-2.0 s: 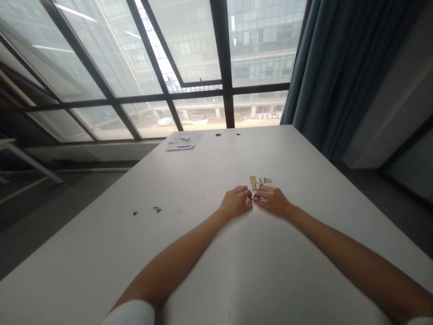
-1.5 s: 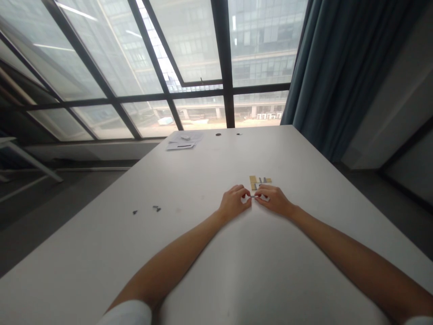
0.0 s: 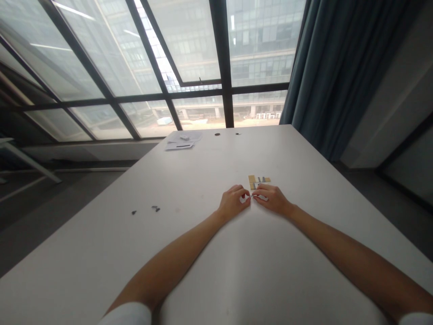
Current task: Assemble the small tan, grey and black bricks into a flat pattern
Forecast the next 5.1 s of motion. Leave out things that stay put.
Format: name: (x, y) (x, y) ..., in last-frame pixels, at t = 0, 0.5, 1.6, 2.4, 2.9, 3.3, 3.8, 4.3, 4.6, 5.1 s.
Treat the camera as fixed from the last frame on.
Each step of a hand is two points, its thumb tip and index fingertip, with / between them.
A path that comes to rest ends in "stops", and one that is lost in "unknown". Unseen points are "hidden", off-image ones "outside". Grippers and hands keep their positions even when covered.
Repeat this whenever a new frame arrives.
small grey brick: (252, 196) (252, 196) (262, 190) stops
left hand: (248, 199)/(249, 197) (249, 198)/(249, 197) (243, 191)/(246, 195) stops
right hand: (255, 196)/(252, 197) (255, 196)/(253, 198) (265, 190)/(265, 192) (265, 190)/(265, 192) (265, 190)/(265, 191) (265, 190)/(265, 192) (265, 190)/(265, 193) (268, 183)/(266, 185) (271, 181)/(265, 179) (256, 212)/(253, 217)

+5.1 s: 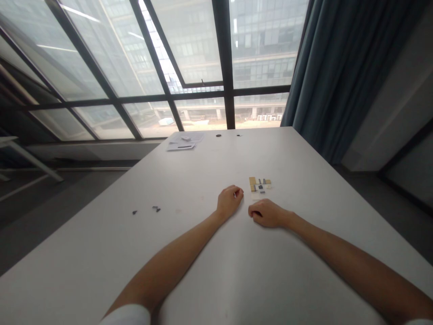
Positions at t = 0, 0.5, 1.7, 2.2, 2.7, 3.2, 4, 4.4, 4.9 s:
small grey brick: (155, 207) (155, 207) (155, 207) (156, 208) (157, 209) (189, 196) (244, 202) stops
left hand: (240, 191)/(242, 196) (240, 192)/(243, 197) (204, 182)/(206, 181) (156, 209)/(157, 206) (155, 210)/(158, 210) (188, 197)/(189, 197) (241, 205)/(243, 205) stops
right hand: (256, 214)/(253, 219) (255, 214)/(253, 219) (257, 214)/(257, 220) (257, 214)/(258, 219) (258, 214)/(258, 219) (257, 214)/(256, 219) (250, 204)/(244, 200) (251, 203)/(248, 205) (250, 205)/(248, 204)

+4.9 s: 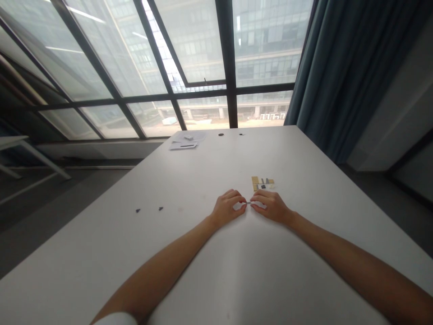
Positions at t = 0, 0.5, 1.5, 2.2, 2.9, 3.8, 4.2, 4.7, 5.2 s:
small grey brick: (248, 203) (249, 204) (267, 186) (266, 194) stops
left hand: (245, 205)/(246, 204) (245, 205)/(247, 205) (239, 196)/(244, 198) stops
right hand: (253, 204)/(251, 204) (253, 204)/(251, 206) (270, 188)/(268, 189) (270, 195)/(268, 196) (269, 193)/(270, 196) (268, 193)/(270, 196) (273, 184)/(272, 187) (273, 192)/(272, 196) (273, 191)/(272, 195)

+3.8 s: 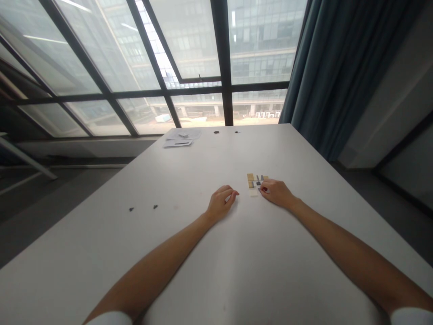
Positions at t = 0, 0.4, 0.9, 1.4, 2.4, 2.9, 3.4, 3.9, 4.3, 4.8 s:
left hand: (235, 193)/(239, 197) (235, 193)/(239, 196) (235, 193)/(239, 197) (235, 193)/(239, 197) (239, 199)/(236, 207) (242, 201)/(239, 207) (241, 204)/(240, 203) (169, 202)/(170, 199) (159, 210)/(160, 209) (165, 205)/(164, 207)
right hand: (263, 190)/(264, 193) (268, 181)/(266, 184) (268, 189)/(267, 193) (268, 188)/(267, 192) (256, 214)/(256, 219) stops

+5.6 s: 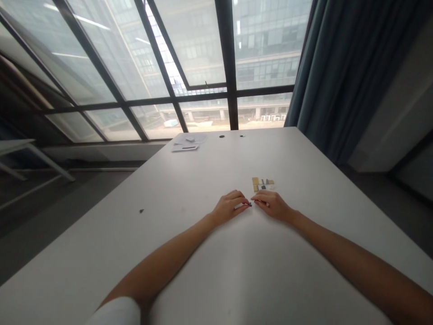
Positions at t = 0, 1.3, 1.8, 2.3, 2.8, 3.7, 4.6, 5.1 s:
small black brick: (250, 205) (249, 205) (249, 205) (264, 187) (272, 193) stops
left hand: (248, 207)/(250, 205) (248, 208)/(248, 205) (247, 208)/(248, 205) (240, 201)/(245, 198) (239, 199)/(244, 198) stops
right hand: (256, 201)/(251, 202) (254, 205)/(252, 208) (254, 205)/(252, 208) (267, 188)/(266, 190) (277, 192)/(275, 195) stops

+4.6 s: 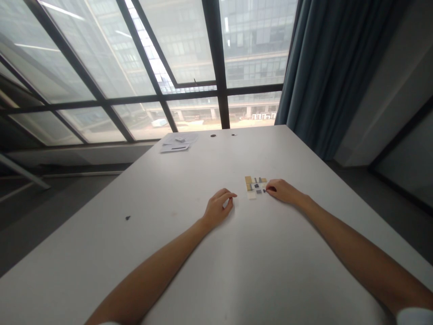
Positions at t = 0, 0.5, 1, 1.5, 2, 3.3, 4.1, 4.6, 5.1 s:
left hand: (231, 200)/(237, 197) (230, 200)/(237, 198) (231, 200)/(237, 198) (235, 205)/(240, 205) stops
right hand: (269, 190)/(268, 194) (268, 190)/(268, 194) (267, 184)/(270, 191) (244, 222)/(249, 225) (245, 221)/(249, 224) stops

